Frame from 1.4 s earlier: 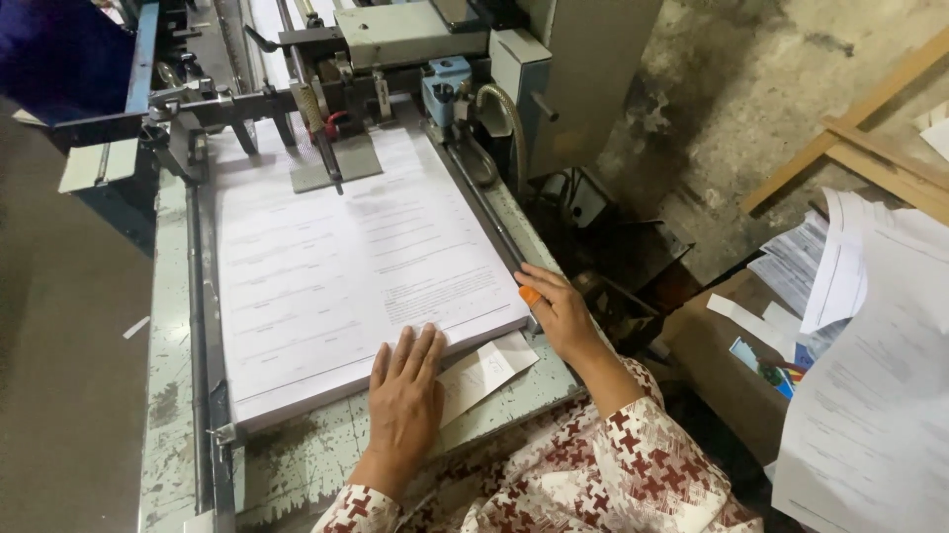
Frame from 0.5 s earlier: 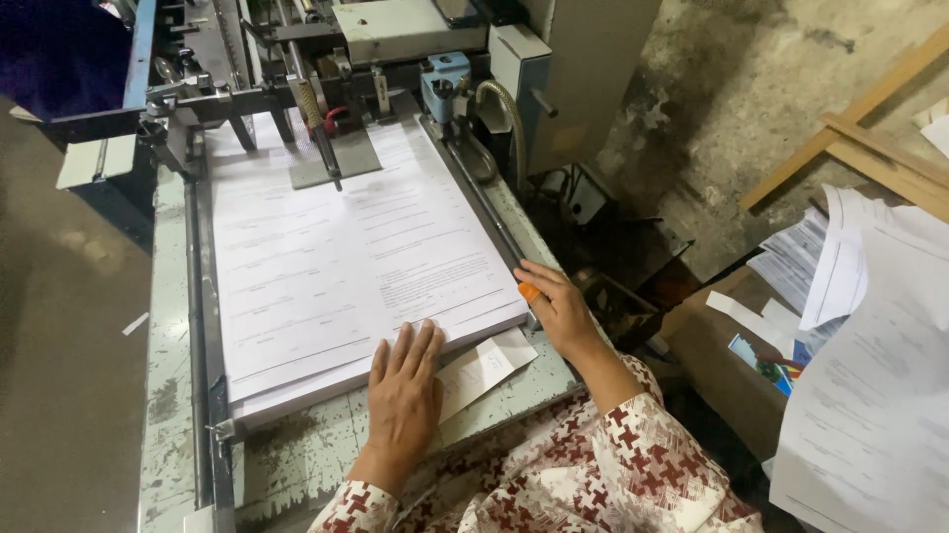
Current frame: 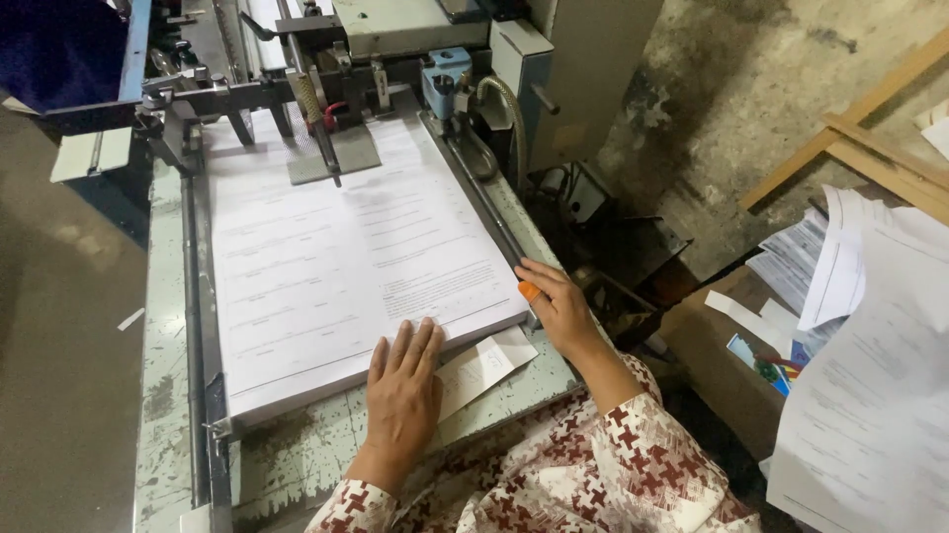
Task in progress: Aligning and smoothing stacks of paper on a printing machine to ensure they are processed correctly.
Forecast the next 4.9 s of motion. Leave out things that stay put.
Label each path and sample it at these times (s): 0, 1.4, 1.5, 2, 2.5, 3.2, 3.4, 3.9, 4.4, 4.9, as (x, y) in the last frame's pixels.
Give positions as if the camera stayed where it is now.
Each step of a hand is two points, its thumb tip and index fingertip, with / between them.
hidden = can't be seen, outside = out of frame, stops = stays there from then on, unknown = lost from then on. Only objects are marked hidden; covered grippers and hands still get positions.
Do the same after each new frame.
right hand: (524, 286)/(516, 267) (527, 288)/(516, 266) (527, 288)/(517, 267) (511, 301)/(495, 266) (505, 297)/(488, 283) (509, 297)/(485, 277) (518, 309)/(482, 282) (511, 295)/(491, 285) (507, 292)/(505, 291) (520, 307)/(497, 291)

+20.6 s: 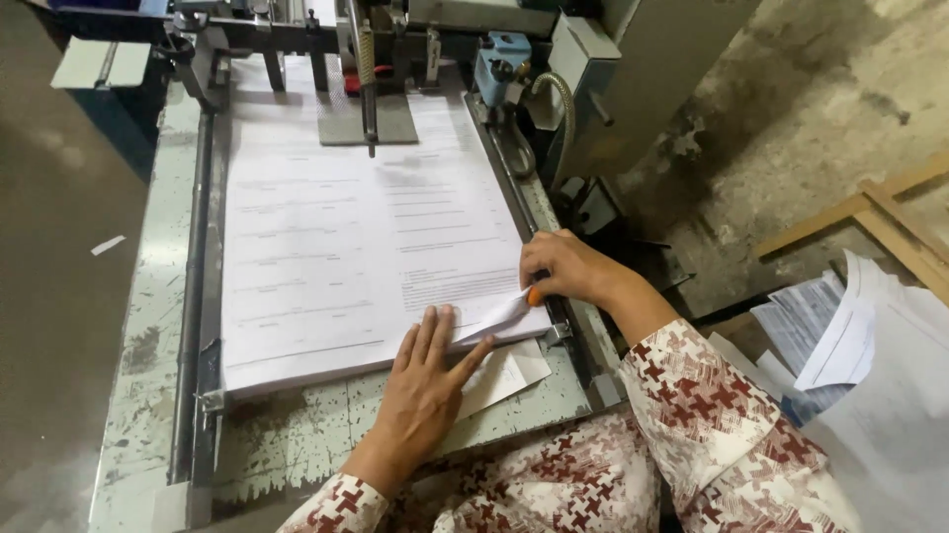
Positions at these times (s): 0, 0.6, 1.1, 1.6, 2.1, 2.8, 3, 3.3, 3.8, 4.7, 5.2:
right hand: (530, 305)/(529, 294) (528, 304)/(528, 298) (542, 322)/(521, 291) (542, 319)/(526, 295) (543, 320)/(528, 295) (538, 318)/(528, 296) (532, 298)/(530, 296) (543, 311)/(532, 292) (530, 303)/(531, 296) (543, 320)/(529, 292) (542, 309)/(528, 290)

